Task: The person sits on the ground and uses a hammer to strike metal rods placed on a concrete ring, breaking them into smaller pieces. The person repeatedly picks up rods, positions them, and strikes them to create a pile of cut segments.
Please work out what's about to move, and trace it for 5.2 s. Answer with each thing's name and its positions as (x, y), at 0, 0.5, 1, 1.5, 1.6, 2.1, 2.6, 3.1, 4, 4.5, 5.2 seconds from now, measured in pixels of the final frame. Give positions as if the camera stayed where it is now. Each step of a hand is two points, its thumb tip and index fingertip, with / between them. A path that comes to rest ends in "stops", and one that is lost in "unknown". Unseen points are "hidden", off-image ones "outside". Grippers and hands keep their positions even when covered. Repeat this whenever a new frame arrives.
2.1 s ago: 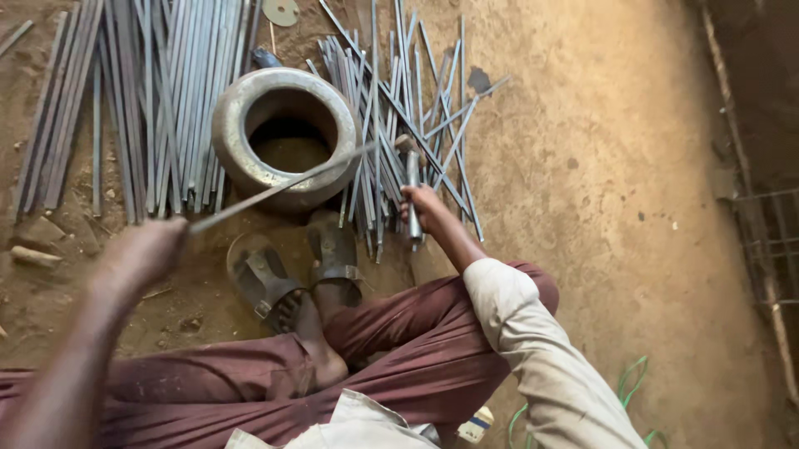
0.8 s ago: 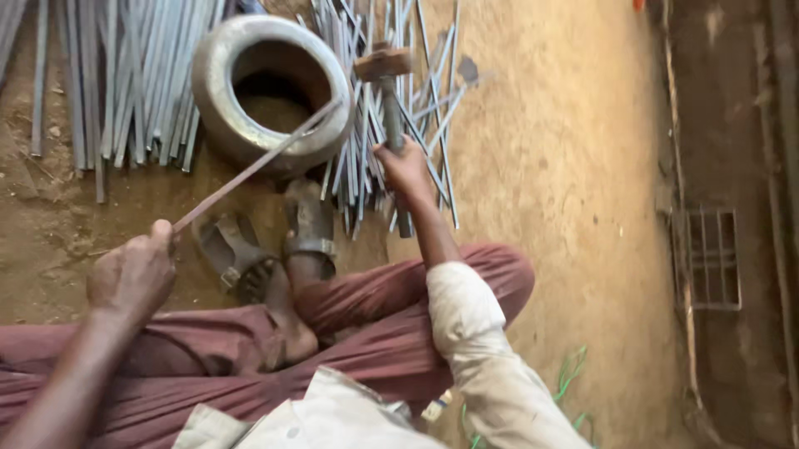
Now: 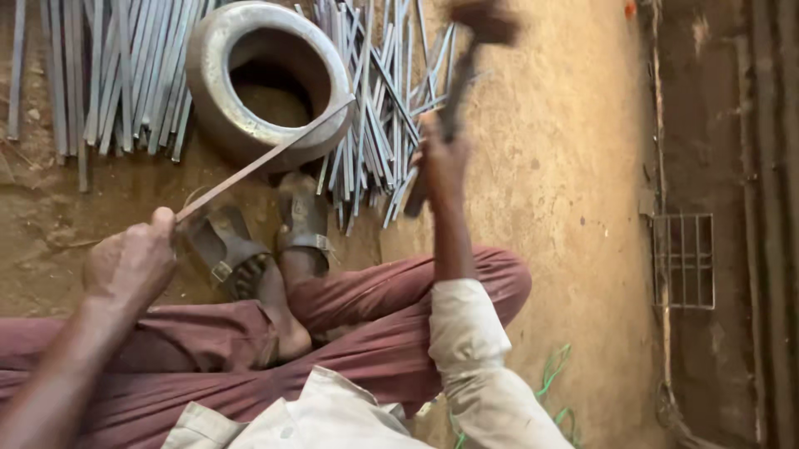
hammer with metal handle: (454, 100) (388, 130) (366, 167) (369, 168) (371, 168) (371, 171) (372, 155) (339, 118) (433, 79) (373, 94) (381, 137)
thin metal rod: (262, 161) (264, 147) (291, 145) (309, 131) (311, 125) (288, 122) (282, 109) (286, 91) (283, 108) (271, 127) (274, 118)
left hand: (159, 226)/(161, 224) (163, 210)/(159, 209) (254, 238)/(257, 245) (329, 193)/(336, 194) (329, 183)/(338, 181) (297, 194)/(307, 195) (283, 206)/(283, 212) (282, 168)/(287, 192) (269, 205)/(275, 227) (257, 213)/(262, 240) (258, 206)/(271, 233)
right hand: (430, 112)/(439, 111) (364, 141)/(373, 139) (353, 179)/(361, 183) (356, 182)/(365, 182) (357, 182)/(364, 182) (354, 185)/(362, 185) (356, 170)/(363, 168) (334, 133)/(346, 134) (393, 111)/(402, 110) (353, 120)/(361, 122) (359, 159)/(369, 165)

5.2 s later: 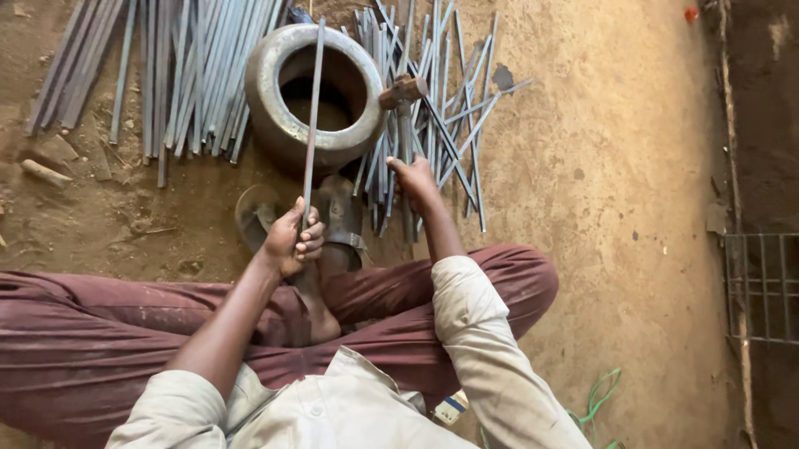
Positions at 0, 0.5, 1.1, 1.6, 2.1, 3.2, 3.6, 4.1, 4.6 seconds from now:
hammer with metal handle: (406, 143) (415, 93) (393, 87) (381, 150) (462, 30) (395, 143) (389, 148) (428, 167) (499, 200)
thin metal rod: (313, 125) (307, 134) (307, 135) (314, 132) (302, 134) (330, 134) (337, 136) (304, 108) (351, 121)
left hand: (298, 201)/(309, 223) (296, 210)/(295, 228) (294, 214)/(294, 233) (303, 206)/(313, 229) (285, 210)/(286, 227) (314, 196)/(335, 201) (322, 182)/(341, 186) (352, 187)/(356, 190) (285, 62)/(283, 33)
right hand: (386, 163)/(396, 168) (395, 116)/(412, 110) (374, 111)/(382, 108) (375, 172)/(383, 164) (422, 37)/(443, 33) (382, 167)/(394, 163) (376, 171)/(387, 167) (415, 180)/(418, 185) (485, 196)/(485, 199)

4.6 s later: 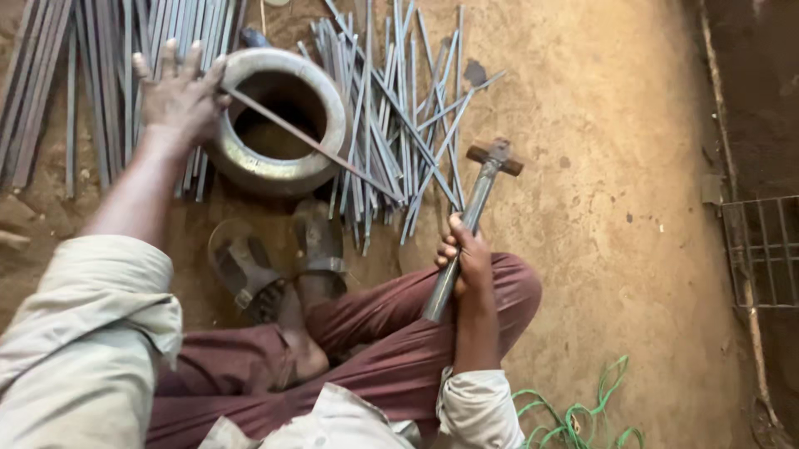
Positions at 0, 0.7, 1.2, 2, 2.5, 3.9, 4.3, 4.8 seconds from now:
hammer with metal handle: (472, 218) (425, 219) (414, 229) (398, 230) (409, 142) (377, 169) (377, 179) (384, 119)
thin metal rod: (310, 143) (278, 159) (275, 160) (275, 168) (280, 160) (277, 161) (275, 162) (286, 161)
left hand: (226, 90)/(220, 59) (286, 263)/(274, 247) (290, 237)/(305, 233) (297, 232)/(295, 236) (286, 234)/(298, 246) (277, 234)/(289, 251) (269, 231)/(281, 244) (292, 243)/(302, 258)
right hand: (456, 217)/(457, 218) (408, 231)/(412, 231) (396, 242)/(402, 242) (381, 248)/(390, 244) (368, 182)/(380, 169) (360, 195)/(370, 192) (361, 202)/(371, 199) (359, 155)/(369, 150)

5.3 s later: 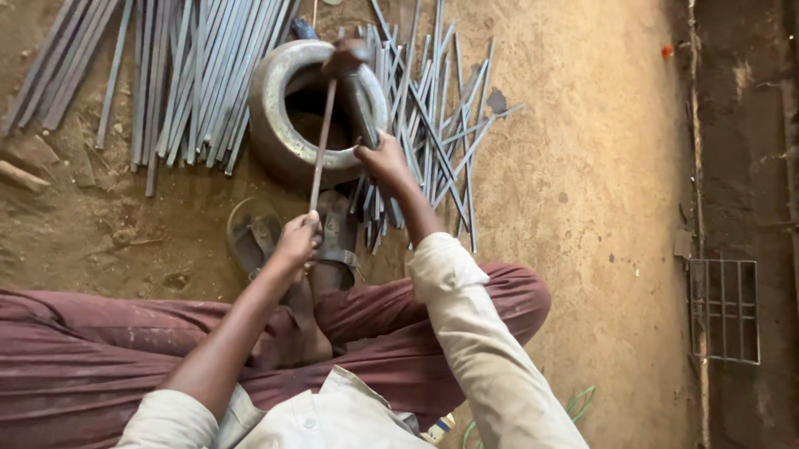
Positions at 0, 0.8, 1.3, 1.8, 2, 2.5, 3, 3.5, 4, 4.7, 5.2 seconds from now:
hammer with metal handle: (365, 122) (378, 142) (563, 95) (363, 149) (384, 168) (393, 199) (546, 105) (410, 139) (393, 186) (443, 220) (460, 223)
thin metal rod: (323, 140) (329, 110) (320, 107) (329, 108) (337, 110) (335, 121) (329, 114) (311, 106) (316, 130) (315, 111) (350, 131)
left hand: (316, 213)/(320, 231) (311, 192)/(318, 210) (312, 190)/(305, 204) (299, 174)/(293, 180) (312, 181)/(304, 190) (317, 191)/(320, 210) (311, 194)/(317, 215) (304, 189)/(312, 210) (311, 189)/(323, 204) (368, 196)/(360, 215) (273, 59)/(292, 30)
right hand: (363, 141)/(369, 134) (372, 163)/(375, 154) (473, 116)/(488, 108) (358, 185)/(365, 169) (371, 197)/(381, 191) (375, 218)/(382, 219) (492, 139)/(477, 138) (394, 161)/(395, 175) (383, 191)/(387, 208) (441, 231)/(424, 242) (453, 226)/(442, 236)

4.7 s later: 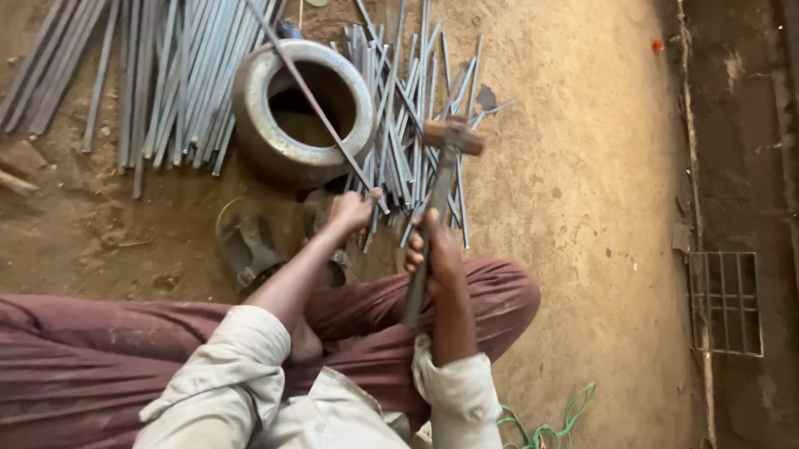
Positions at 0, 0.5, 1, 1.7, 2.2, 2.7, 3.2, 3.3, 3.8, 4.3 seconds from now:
hammer with metal handle: (437, 206) (455, 210) (444, 217) (440, 213) (450, 120) (388, 111) (398, 87) (390, 98) (400, 110) (433, 116)
thin metal rod: (315, 105) (349, 125) (328, 154) (328, 142) (325, 139) (329, 129) (329, 138) (329, 127) (337, 115) (350, 95)
left hand: (367, 188)/(360, 206) (274, 55)/(292, 27) (268, 224)/(255, 216) (312, 223)/(310, 226) (306, 218)/(313, 226) (307, 206)/(313, 217) (307, 223)/(312, 235) (306, 224)/(312, 236) (314, 203)/(315, 214) (331, 173)/(330, 184)
right hand: (435, 216)/(419, 228) (448, 212)/(438, 224) (436, 221)/(430, 233) (422, 226)/(421, 234) (413, 143)/(422, 147) (371, 137)/(377, 137) (386, 107)/(394, 110) (379, 120)/(387, 123) (384, 133)/(387, 129) (394, 139)/(400, 140)

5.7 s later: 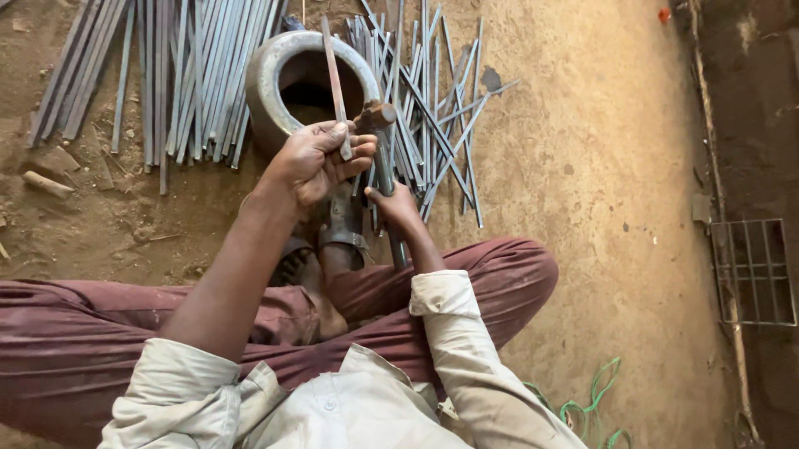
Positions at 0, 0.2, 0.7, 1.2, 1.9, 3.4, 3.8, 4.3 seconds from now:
hammer with metal handle: (385, 172) (385, 176) (384, 175) (394, 188) (384, 184) (424, 214) (393, 180) (388, 191)
thin metal rod: (336, 87) (337, 86) (336, 84) (349, 136) (326, 129) (363, 220) (335, 183) (336, 169)
left hand: (340, 120)/(358, 125) (337, 122)/(359, 123) (329, 131)/(351, 125) (350, 200)/(362, 190) (332, 206)/(330, 207) (296, 193)/(301, 204) (308, 208)/(307, 216) (341, 246)/(330, 245)
right hand: (366, 191)/(375, 194) (365, 190)/(374, 194) (365, 189)/(374, 192) (378, 200)/(385, 204) (368, 201)/(379, 204) (409, 196)/(406, 184) (383, 184)/(387, 197) (394, 187)/(380, 202)

